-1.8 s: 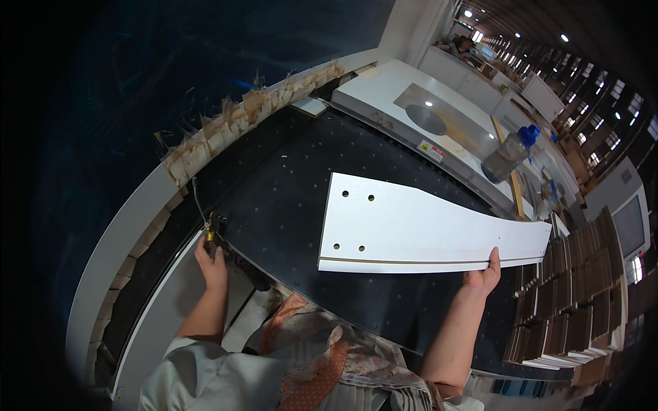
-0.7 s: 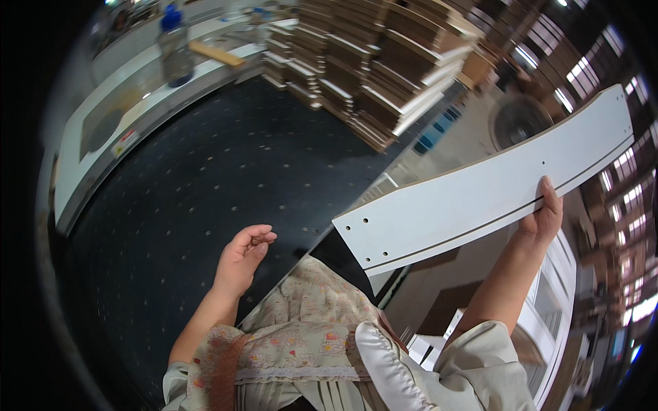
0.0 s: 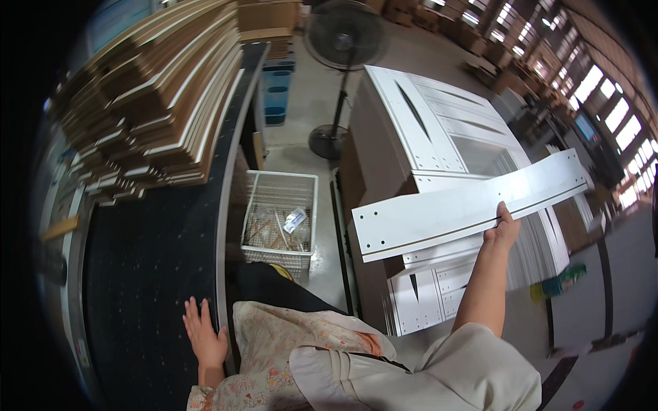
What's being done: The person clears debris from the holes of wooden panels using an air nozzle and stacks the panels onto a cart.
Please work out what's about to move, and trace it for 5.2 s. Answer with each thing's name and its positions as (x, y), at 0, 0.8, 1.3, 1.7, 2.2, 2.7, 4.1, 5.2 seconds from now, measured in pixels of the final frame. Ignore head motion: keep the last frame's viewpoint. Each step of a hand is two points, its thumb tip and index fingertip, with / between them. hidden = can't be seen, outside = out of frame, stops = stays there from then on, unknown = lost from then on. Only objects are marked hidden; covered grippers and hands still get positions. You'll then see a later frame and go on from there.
curved white panel with drilled holes: (475, 207) (448, 256) (450, 253) (457, 248) (456, 248) (456, 246) hidden hidden
left hand: (221, 332)/(203, 302) (207, 336)/(189, 306) (206, 337)/(187, 308) (212, 335)/(192, 307) (211, 338)/(189, 309) (215, 337)/(194, 310) (225, 346)/(199, 329) outside
right hand: (500, 205)/(509, 198) (468, 257)/(473, 262) (433, 267)/(428, 272) (436, 262)/(439, 265) (436, 260)/(443, 269) (438, 259)/(445, 267) (349, 288)/(351, 285) (167, 292)/(167, 294)

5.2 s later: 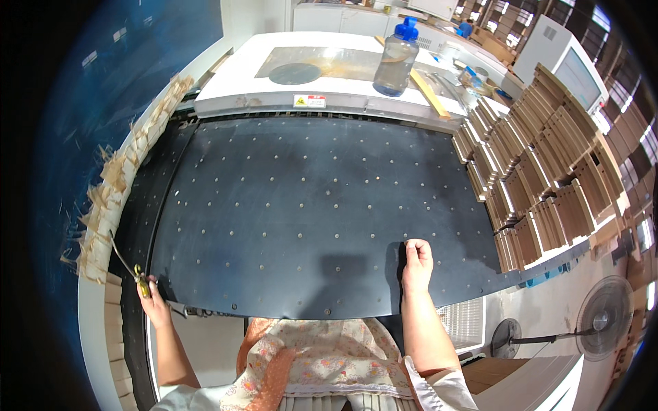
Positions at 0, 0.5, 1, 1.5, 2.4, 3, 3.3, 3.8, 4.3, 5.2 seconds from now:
yellow air nozzle gun: (139, 277) (324, 313) (326, 292) (332, 304) (325, 301) (325, 300) (325, 311) (326, 298) (330, 296) (336, 293)
left hand: (155, 283)/(148, 274) (313, 330)/(304, 314) (318, 314)/(310, 299) (329, 319)/(330, 295) (322, 317)/(317, 301) (320, 315)/(311, 301) (321, 327)/(323, 325) (321, 313)/(320, 320) (326, 315)/(319, 304) (317, 303)/(321, 318)
right hand: (411, 244)/(409, 244) (421, 244)/(414, 243) (357, 279)/(348, 271) (336, 277)/(335, 296) (325, 274)/(331, 289) (343, 254)/(337, 281) (338, 270)/(334, 297) (327, 267)/(324, 281) (345, 256)/(339, 273) (347, 271)/(344, 282)

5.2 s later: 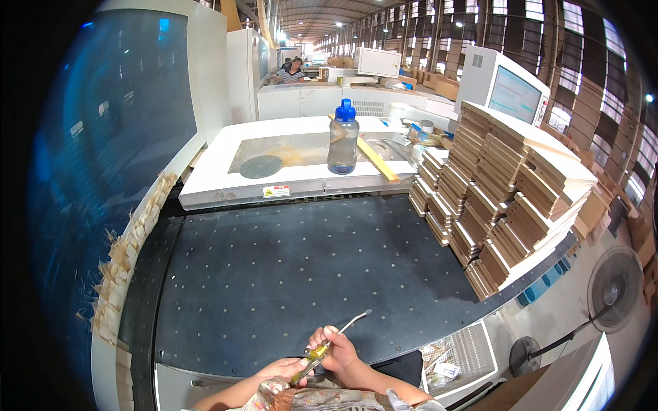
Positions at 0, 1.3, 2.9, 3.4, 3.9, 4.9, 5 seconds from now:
left hand: (306, 360)/(313, 374) (318, 365)/(318, 374) (321, 364)/(315, 372) (318, 359)/(314, 361) (320, 366)/(312, 367) stops

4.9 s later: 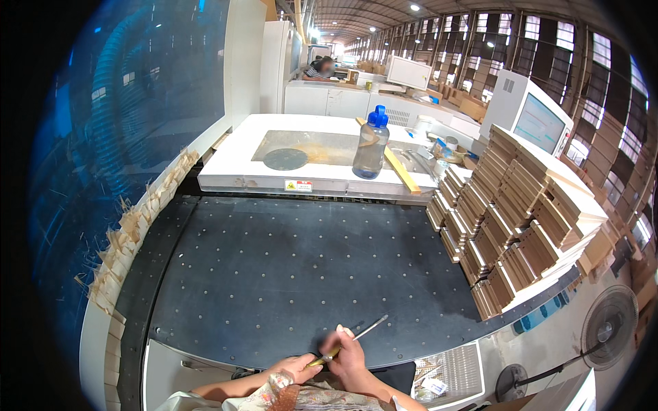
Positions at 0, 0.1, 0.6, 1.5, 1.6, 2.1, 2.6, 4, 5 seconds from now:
yellow air nozzle gun: (331, 354) (331, 354) (329, 350) (328, 352) (328, 351) (328, 346) (330, 354) (328, 353) (318, 360)
right hand: (341, 326)/(336, 338) (338, 327)/(336, 338) (338, 329)/(336, 336) (333, 327)/(332, 335) (334, 326)/(332, 335) (338, 326)/(336, 330) (332, 334)/(332, 337) (339, 326)/(335, 334) (326, 361)/(321, 350)

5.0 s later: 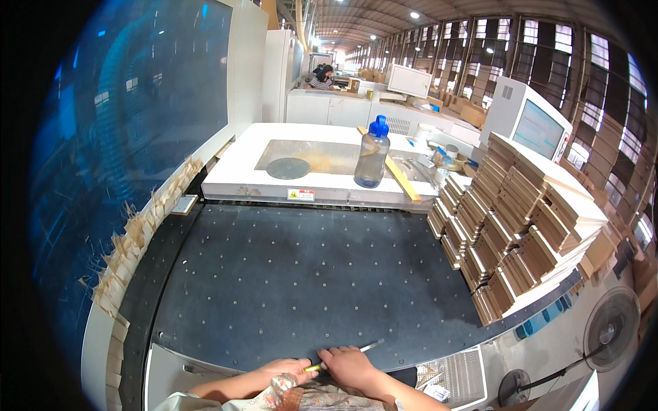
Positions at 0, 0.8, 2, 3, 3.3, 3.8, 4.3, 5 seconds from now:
yellow air nozzle gun: (321, 366) (325, 371) (321, 369) (316, 370) (316, 370) (317, 371) (307, 373) (134, 318)
left hand: (317, 375)/(306, 373) (324, 380)/(310, 377) (316, 378)/(304, 377) (300, 380)/(293, 385) (302, 381)/(293, 385) (303, 382)/(293, 382) (290, 384)/(289, 382) (148, 331)/(147, 326)
right hand: (329, 367)/(324, 356) (332, 372)/(333, 367) (326, 374)/(332, 365) (364, 355)/(373, 351) (362, 354)/(373, 352) (356, 355)/(372, 354) (361, 350)/(374, 349) (365, 340)/(374, 340)

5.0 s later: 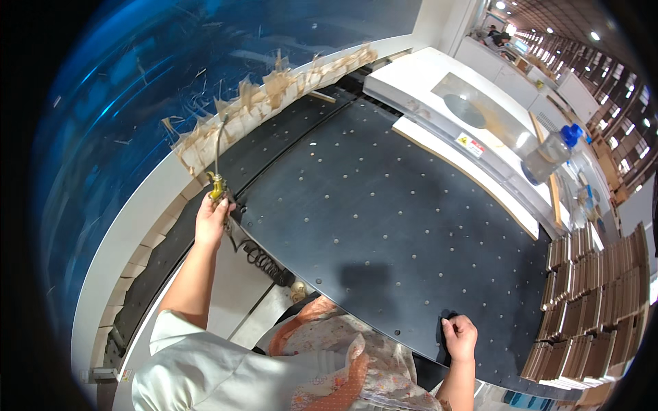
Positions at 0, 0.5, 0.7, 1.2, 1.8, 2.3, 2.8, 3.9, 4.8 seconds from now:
yellow air nozzle gun: (218, 185) (220, 214) (220, 214) (220, 214) (220, 214) hidden hidden hidden hidden
thin wooden offcut strip: (322, 97) (322, 97) (322, 97) (340, 123) (366, 165) (460, 283) outside hidden hidden
left hand: (226, 201)/(227, 195) (268, 280)/(257, 280) (324, 184)/(321, 177) (338, 110)/(330, 98) (401, 268)/(402, 233) (389, 346)/(419, 332) (407, 347)/(439, 339) (407, 350)/(433, 335) (414, 348)/(436, 337)
right hand: (444, 322)/(451, 327) (446, 324)/(452, 332) (447, 328)/(452, 332) (445, 335)/(449, 337) (448, 314)/(450, 314) (447, 325)/(454, 327) (411, 409)/outside unknown

